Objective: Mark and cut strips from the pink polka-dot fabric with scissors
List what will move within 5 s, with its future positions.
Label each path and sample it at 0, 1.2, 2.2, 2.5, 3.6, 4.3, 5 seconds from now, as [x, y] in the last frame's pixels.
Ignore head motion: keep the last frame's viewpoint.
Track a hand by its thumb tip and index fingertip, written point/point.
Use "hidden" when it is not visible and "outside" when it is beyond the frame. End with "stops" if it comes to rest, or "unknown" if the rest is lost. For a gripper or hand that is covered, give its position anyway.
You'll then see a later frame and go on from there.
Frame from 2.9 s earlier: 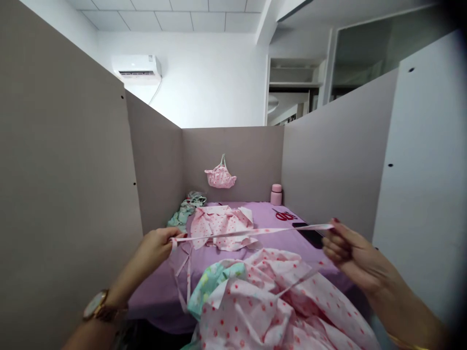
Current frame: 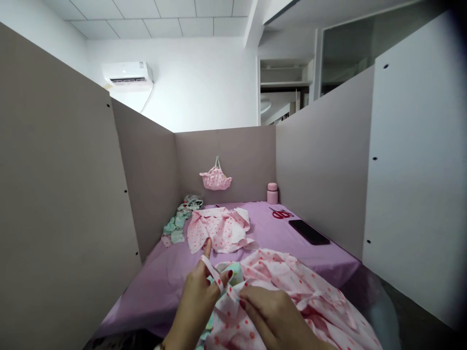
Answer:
narrow pink polka-dot fabric strip: [217, 278] [225, 322] [226, 321] [224, 317] [236, 321] [238, 302] [237, 290]
right hand: [242, 301]/[242, 317] [248, 273]/[255, 286] [246, 266]/[250, 270] [245, 270]/[250, 273] [249, 332]/[233, 343] [261, 313]/[262, 311] [261, 278]/[265, 290]

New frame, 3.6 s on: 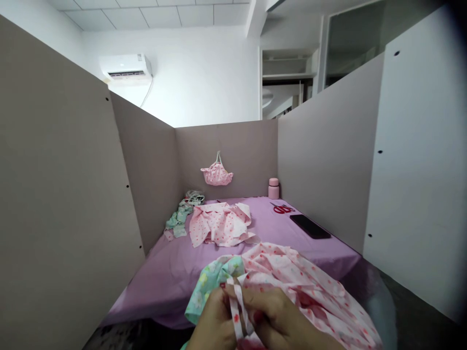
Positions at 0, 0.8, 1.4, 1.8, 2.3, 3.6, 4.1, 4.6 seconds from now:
narrow pink polka-dot fabric strip: [237, 309] [241, 292] [240, 281] [240, 284] [242, 286] [239, 292] stops
left hand: [269, 323]/[252, 315] [230, 284]/[227, 295] [219, 268]/[213, 287] [218, 272]/[211, 278] [220, 279]/[211, 290] [218, 285]/[208, 296] [217, 287]/[207, 297] [216, 291]/[208, 286]
right hand: [251, 320]/[236, 329] [263, 302]/[264, 300] [263, 269]/[266, 281] [265, 271]/[275, 283] [265, 273]/[273, 285] [263, 287]/[267, 298] [269, 277]/[276, 291] [269, 277]/[270, 291]

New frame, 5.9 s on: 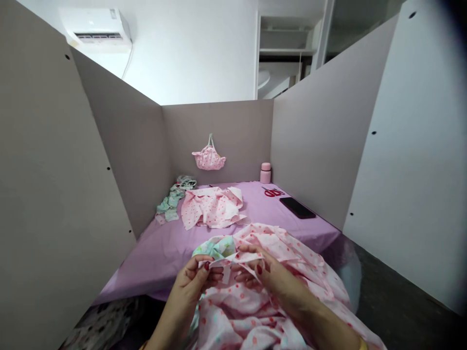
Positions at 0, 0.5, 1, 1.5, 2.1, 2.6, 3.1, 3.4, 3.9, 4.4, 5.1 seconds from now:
narrow pink polka-dot fabric strip: [228, 264] [234, 274] [235, 275] [243, 267] [233, 262] [236, 268] [234, 265] [234, 269] [236, 268] [249, 237] [218, 273]
left hand: [211, 263]/[211, 262] [228, 266]/[233, 270] [241, 279]/[237, 258] [243, 280]/[241, 263] [227, 257]/[229, 259] [231, 264]/[229, 274] [227, 266]/[219, 282] [231, 271]/[226, 279] [232, 267]/[230, 284] [179, 251]/[180, 265] [222, 255]/[228, 264]
right hand: [253, 263]/[244, 254] [243, 278]/[236, 276] [230, 283]/[230, 271] [242, 251]/[246, 260] [240, 260]/[234, 265] [247, 249]/[243, 268] [249, 255]/[248, 262] [243, 275]/[241, 276] [243, 270]/[244, 277] [322, 219]/[322, 223] [233, 262]/[229, 269]

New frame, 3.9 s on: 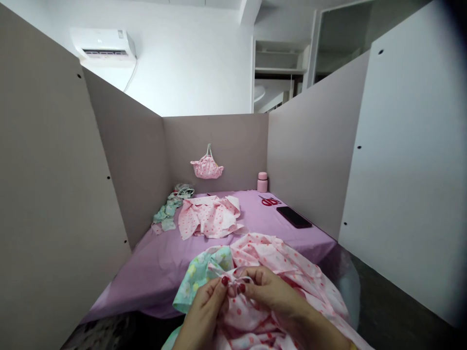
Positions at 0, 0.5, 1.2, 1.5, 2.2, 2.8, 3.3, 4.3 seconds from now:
narrow pink polka-dot fabric strip: [233, 280] [247, 247] [215, 285] [219, 291] [207, 271] [225, 302] [224, 305] [214, 309]
left hand: [229, 279]/[228, 297] [176, 262]/[177, 277] [219, 266]/[225, 276] [231, 323]/[242, 301] [208, 252]/[196, 235] [245, 322]/[239, 259] [245, 324]/[238, 271] [244, 311]/[219, 312]
right hand: [240, 282]/[241, 289] [317, 229]/[317, 233] [231, 273]/[226, 281] [222, 267]/[225, 274] [241, 291]/[248, 311] [230, 263]/[239, 267] [233, 250]/[235, 254] [238, 290]/[230, 300]

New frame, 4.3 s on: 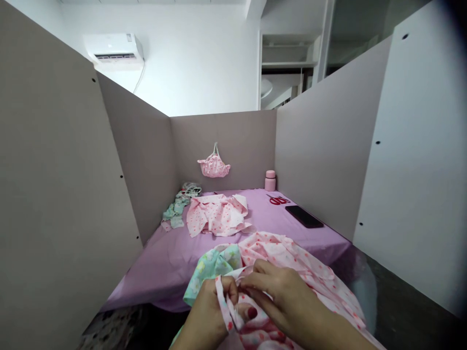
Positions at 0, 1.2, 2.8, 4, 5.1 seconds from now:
narrow pink polka-dot fabric strip: [225, 305] [237, 316] [255, 300] [216, 282] [219, 276]
left hand: [256, 309]/[230, 308] [273, 333]/[266, 316] [267, 322]/[263, 292] [235, 267]/[227, 246] [220, 254]/[219, 243]
right hand: [248, 288]/[240, 297] [238, 298]/[237, 319] [272, 215]/[264, 213] [224, 312]/[213, 282] [225, 293]/[235, 309]

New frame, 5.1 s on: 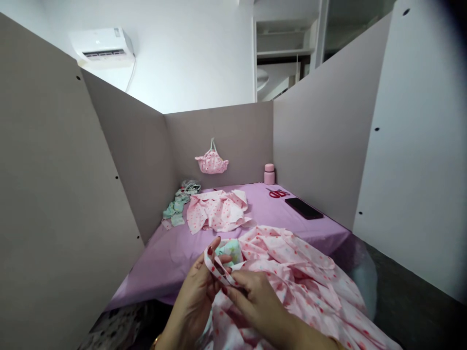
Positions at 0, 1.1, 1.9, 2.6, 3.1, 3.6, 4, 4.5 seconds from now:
narrow pink polka-dot fabric strip: [219, 271] [227, 282] [218, 264] [231, 290] [229, 292] [224, 291] [222, 292] [225, 291]
left hand: [218, 250]/[218, 239] [245, 283]/[255, 290] [226, 253]/[214, 234] [255, 303]/[249, 269] [252, 301]/[241, 288] [246, 295]/[236, 282] [238, 288]/[224, 285] [238, 293]/[236, 277]
right hand: [225, 288]/[236, 303] [238, 241]/[237, 252] [239, 286]/[241, 301] [243, 248]/[252, 261] [236, 247]/[242, 265] [232, 281]/[226, 286] [235, 291]/[226, 307] [237, 300]/[236, 313]

